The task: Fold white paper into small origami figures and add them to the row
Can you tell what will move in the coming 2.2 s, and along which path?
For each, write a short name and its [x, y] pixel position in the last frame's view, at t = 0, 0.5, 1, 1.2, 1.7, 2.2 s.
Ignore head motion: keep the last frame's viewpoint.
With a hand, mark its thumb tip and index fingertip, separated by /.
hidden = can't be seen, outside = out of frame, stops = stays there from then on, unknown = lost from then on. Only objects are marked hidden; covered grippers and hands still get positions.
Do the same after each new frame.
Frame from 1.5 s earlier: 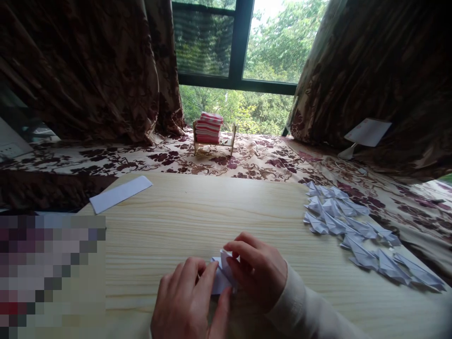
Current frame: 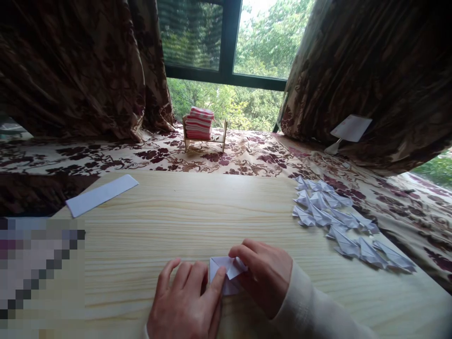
left hand: [215, 289]/[225, 269] [219, 301]/[226, 278] unknown
right hand: [240, 271]/[230, 261] [237, 269]/[231, 264] [240, 268]/[233, 266] [237, 266]/[232, 271] [230, 263]/[233, 269] [230, 264]/[231, 269]

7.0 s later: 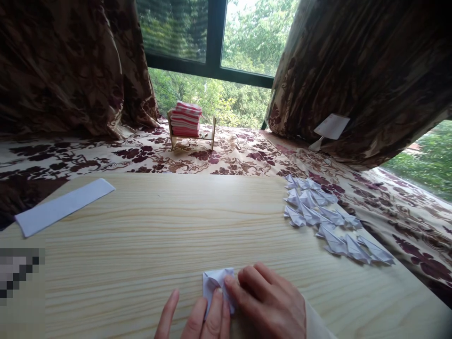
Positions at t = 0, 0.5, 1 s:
partly folded white origami paper: [218, 287] [218, 287] [228, 292]

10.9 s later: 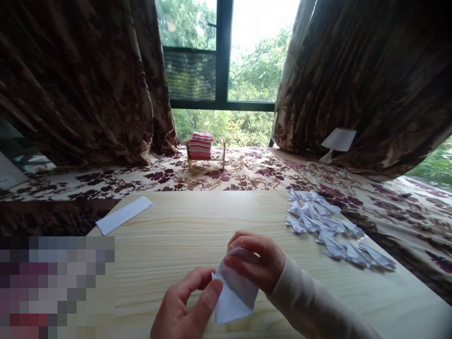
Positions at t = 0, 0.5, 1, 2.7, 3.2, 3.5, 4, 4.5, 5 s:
partly folded white origami paper: [234, 287] [234, 281] [227, 274] [225, 268] [224, 268] [224, 270] [227, 275] stops
right hand: [229, 261]/[228, 265] [226, 262]/[224, 268] [222, 243]/[225, 250] [237, 264]/[237, 270] [234, 270]/[233, 272] [235, 276]/[235, 277] [235, 265]/[238, 277] [237, 270]/[238, 279] [239, 269]/[239, 278]

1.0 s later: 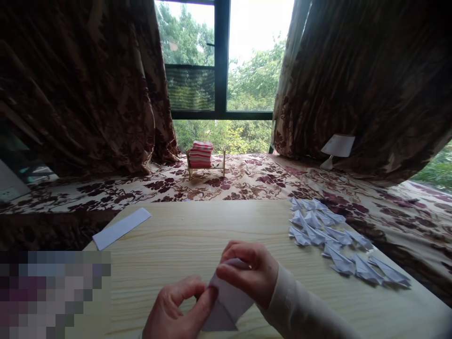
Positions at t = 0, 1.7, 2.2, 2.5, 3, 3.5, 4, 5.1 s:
partly folded white origami paper: [227, 298] [226, 288] [225, 288] [225, 290] [228, 296] [226, 299] [229, 301] [230, 303]
right hand: [222, 262]/[225, 269] [238, 283]/[239, 290] [236, 289]/[234, 292] [237, 297]/[237, 299] [237, 285]/[241, 298] [239, 290]/[241, 300] stops

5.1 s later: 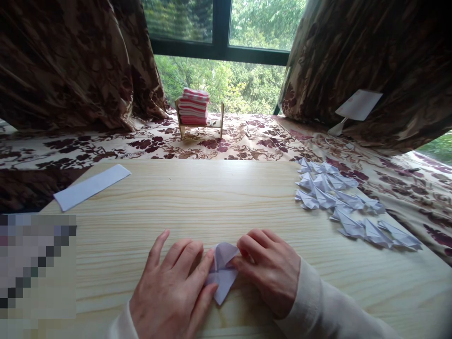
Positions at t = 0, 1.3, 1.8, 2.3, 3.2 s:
left hand: [216, 278]/[219, 261] [218, 303]/[219, 268] [222, 304]/[220, 267] [236, 312]/[227, 271] [240, 318]/[228, 273]
right hand: [236, 260]/[236, 266] [235, 268]/[221, 263] [238, 261]/[233, 265] stops

